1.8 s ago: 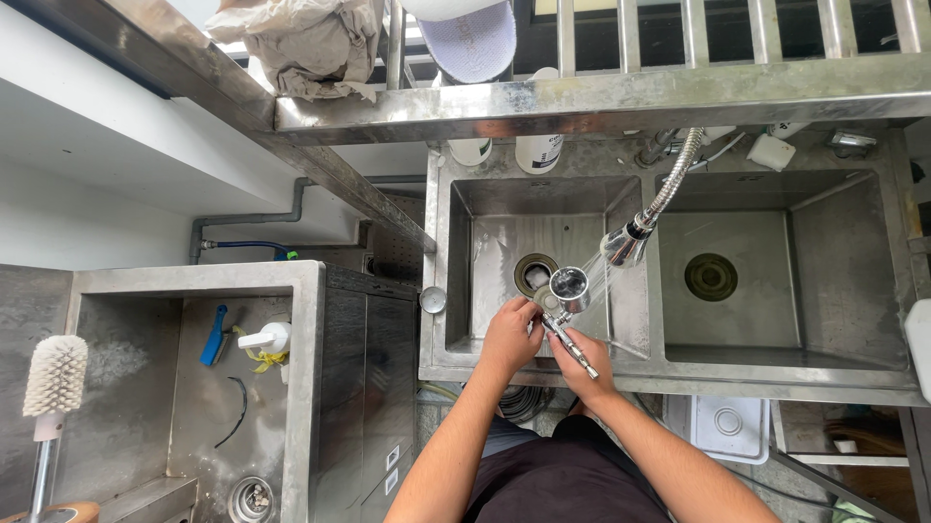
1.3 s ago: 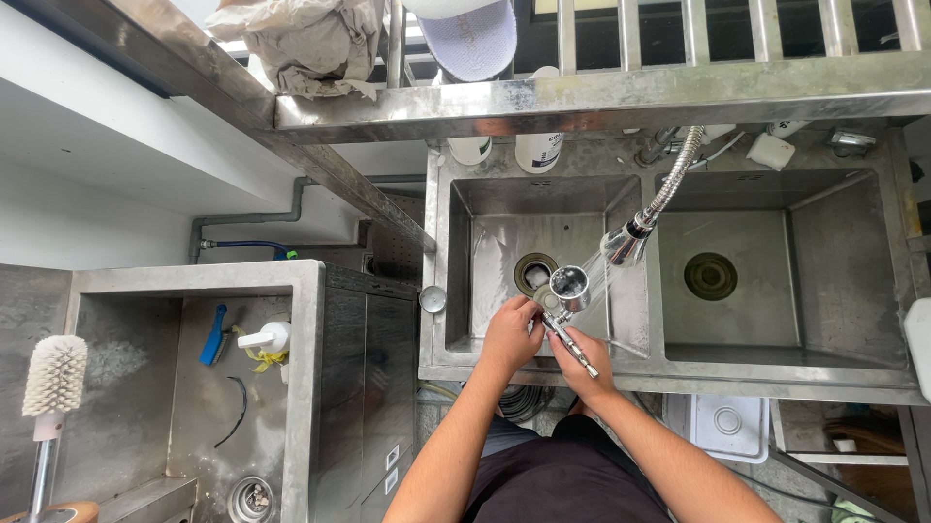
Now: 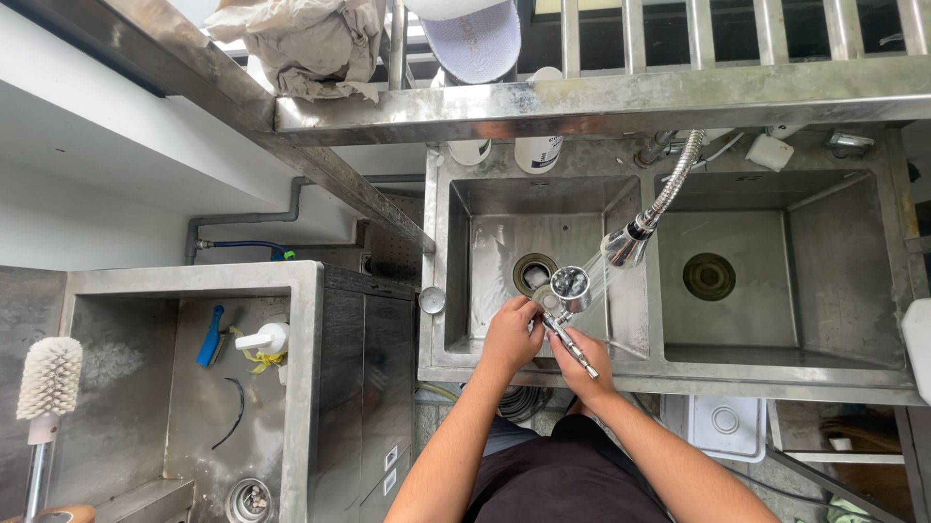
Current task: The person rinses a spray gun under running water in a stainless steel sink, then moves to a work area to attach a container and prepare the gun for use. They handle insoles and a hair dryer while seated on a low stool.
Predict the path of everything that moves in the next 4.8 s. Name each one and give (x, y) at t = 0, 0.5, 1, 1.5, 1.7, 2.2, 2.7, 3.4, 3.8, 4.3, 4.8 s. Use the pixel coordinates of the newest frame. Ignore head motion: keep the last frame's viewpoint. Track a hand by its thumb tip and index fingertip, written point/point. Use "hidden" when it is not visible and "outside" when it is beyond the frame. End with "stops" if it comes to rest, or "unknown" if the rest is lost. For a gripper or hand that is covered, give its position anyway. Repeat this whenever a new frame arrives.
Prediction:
metal spray gun with cup: (564, 317) (563, 313) (575, 300) (555, 314) (584, 312) (661, 325) (672, 323) (593, 323) (596, 318) (592, 313) (596, 308)
left hand: (538, 321)/(540, 314) (513, 314)/(521, 296) (497, 307)/(499, 294) (511, 312)/(514, 303) (536, 320)/(543, 311) (618, 354)/(627, 342) (642, 351)/(647, 339) (556, 310)/(568, 311) (550, 310)/(557, 305) (543, 314)/(547, 303) (538, 315)/(542, 303)
right hand: (551, 336)/(554, 345) (549, 336)/(555, 341) (587, 340)/(594, 330) (558, 348)/(564, 342) (575, 349)/(580, 355) (665, 368)/(651, 374) (676, 362)/(662, 373) (574, 364)/(577, 353) (570, 345)/(580, 347) (567, 336)/(578, 342) (571, 325)/(577, 337)

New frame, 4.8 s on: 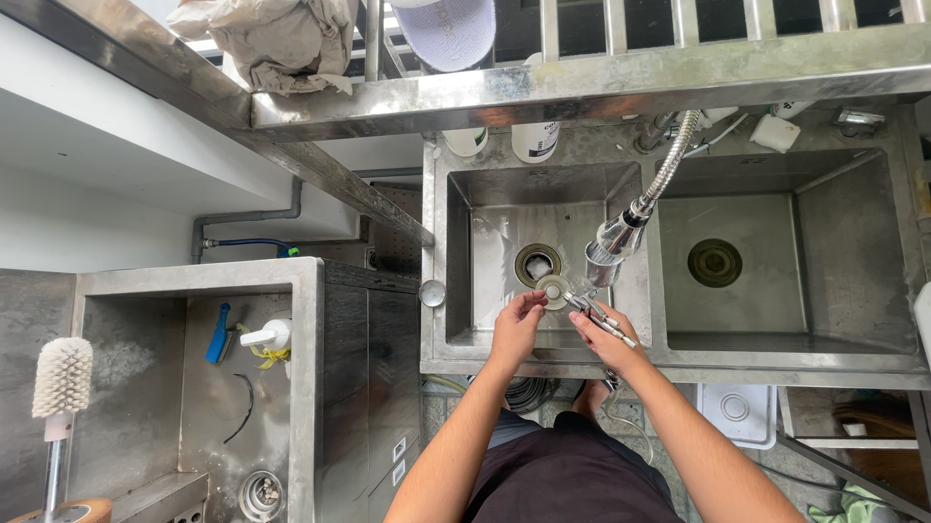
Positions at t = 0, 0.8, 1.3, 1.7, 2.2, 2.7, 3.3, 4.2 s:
metal spray gun with cup: (598, 298) (576, 302) (569, 306) stops
left hand: (540, 306)/(544, 293) (511, 288)/(512, 271) (544, 307)/(545, 298) (544, 308)/(545, 298) (545, 310)/(544, 301) (525, 304)/(519, 281) (516, 308)/(511, 289) (547, 308)/(548, 296)
right hand: (573, 315)/(580, 327) (556, 319)/(560, 320) (556, 321)/(563, 331) stops

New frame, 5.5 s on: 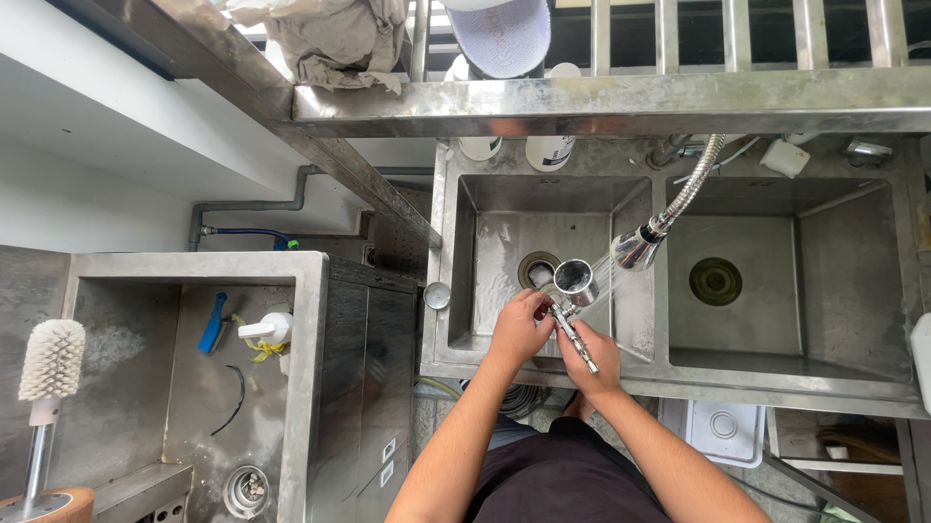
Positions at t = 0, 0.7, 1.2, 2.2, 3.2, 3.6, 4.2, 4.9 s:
metal spray gun with cup: (570, 311) (563, 303) (565, 310) (603, 315) (600, 311) (605, 312) (581, 324) (584, 322)
left hand: (549, 314)/(550, 305) (490, 271)/(518, 268) (470, 265)/(516, 254) (534, 294)/(544, 291) (567, 315)/(562, 295) (564, 315)/(562, 294) (555, 320)/(555, 310) (559, 318)/(557, 311)
right hand: (560, 328)/(565, 337) (560, 334)/(568, 328) (585, 359)/(582, 341) (584, 341)/(587, 343) (577, 326)/(583, 337) (581, 324)/(581, 333) (564, 339)/(569, 350) (566, 337)/(570, 348)

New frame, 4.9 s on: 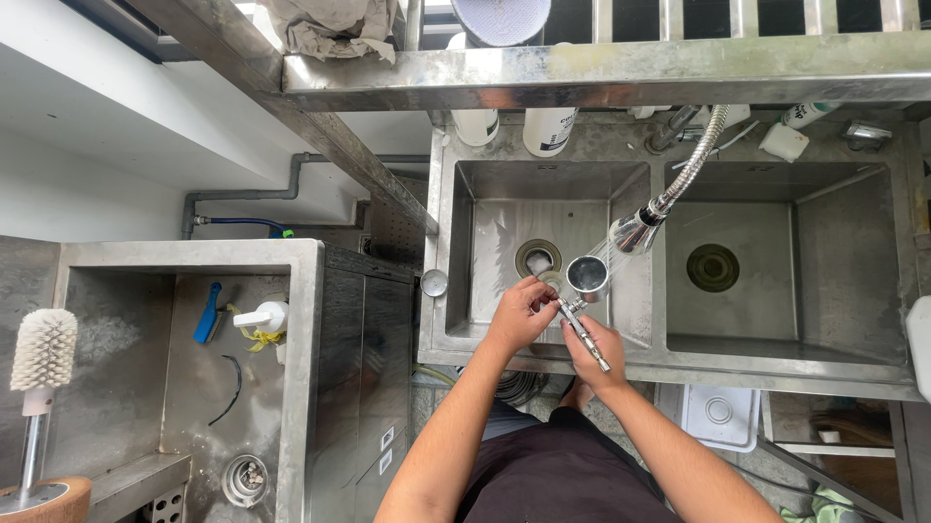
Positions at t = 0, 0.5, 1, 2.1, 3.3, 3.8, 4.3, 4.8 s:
metal spray gun with cup: (582, 308) (560, 288) (600, 318) (773, 362) (668, 309) (669, 312) (681, 304) (681, 304)
left hand: (557, 305)/(554, 298) (491, 270)/(498, 268) (506, 276)/(520, 280) (570, 214)/(598, 230) (599, 315)/(603, 317) (589, 304)/(599, 306) (604, 288)/(607, 280) (594, 268)/(587, 247)
right hand: (564, 324)/(568, 334) (575, 332)/(579, 319) (617, 371)/(622, 347) (722, 379)/(738, 372) (644, 342)/(664, 336) (650, 353)/(673, 338) (590, 307)/(602, 276) (580, 300)/(587, 253)

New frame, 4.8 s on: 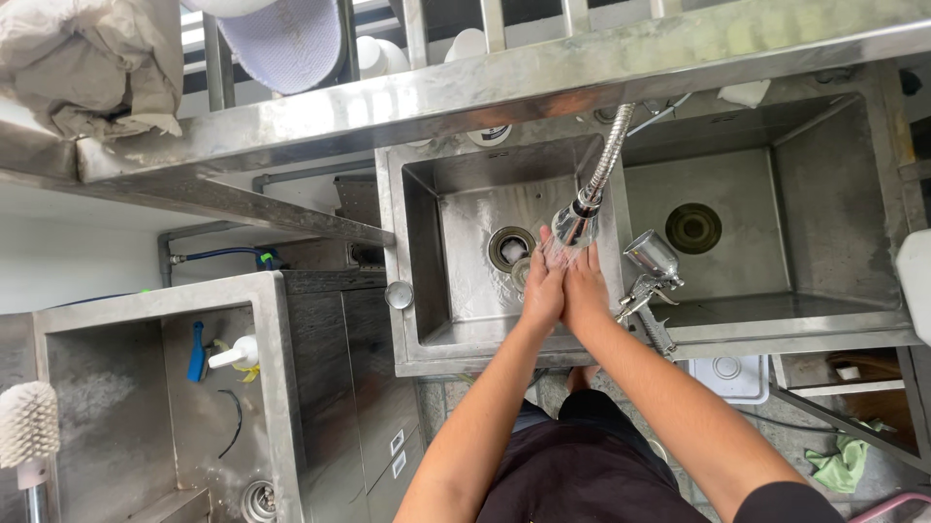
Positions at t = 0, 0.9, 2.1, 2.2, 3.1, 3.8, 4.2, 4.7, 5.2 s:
left hand: (563, 252)/(554, 231) (505, 216)/(548, 197) (579, 231)/(588, 217) (575, 249)/(586, 226) (518, 229)/(538, 245) (517, 217)/(542, 228) (542, 224)/(561, 233) (586, 239)/(579, 234) (561, 262)/(560, 239)
right hand: (556, 286)/(555, 237) (538, 254)/(534, 240) (588, 224)/(566, 223) (588, 223)/(562, 221) (566, 236)/(573, 240) (553, 240)/(562, 222) (569, 216)/(562, 219) (578, 234)/(539, 232) (559, 190)/(537, 196)

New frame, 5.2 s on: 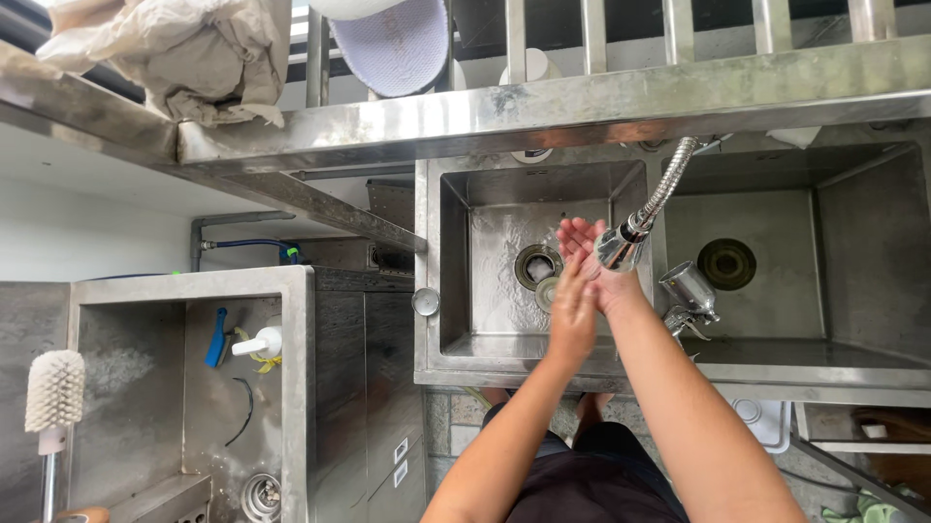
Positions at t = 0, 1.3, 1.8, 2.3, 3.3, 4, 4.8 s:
metal spray gun with cup: (687, 305) (687, 305) (687, 305) (687, 305) (697, 439) outside outside
small round metal lid: (425, 301) (425, 301) (425, 301) (427, 301) (424, 332) (553, 446) (586, 435)
left hand: (592, 284)/(592, 261) (481, 263)/(527, 247) (526, 303)/(521, 272) (448, 315)/(414, 283) (445, 338)/(423, 307) (571, 442)/(550, 403) (584, 410)/(587, 403)
right hand: (596, 212)/(573, 216) (589, 215)/(605, 222) (679, 149)/(680, 147) (719, 121)/(701, 121) (655, 402)/(670, 395) outside outside

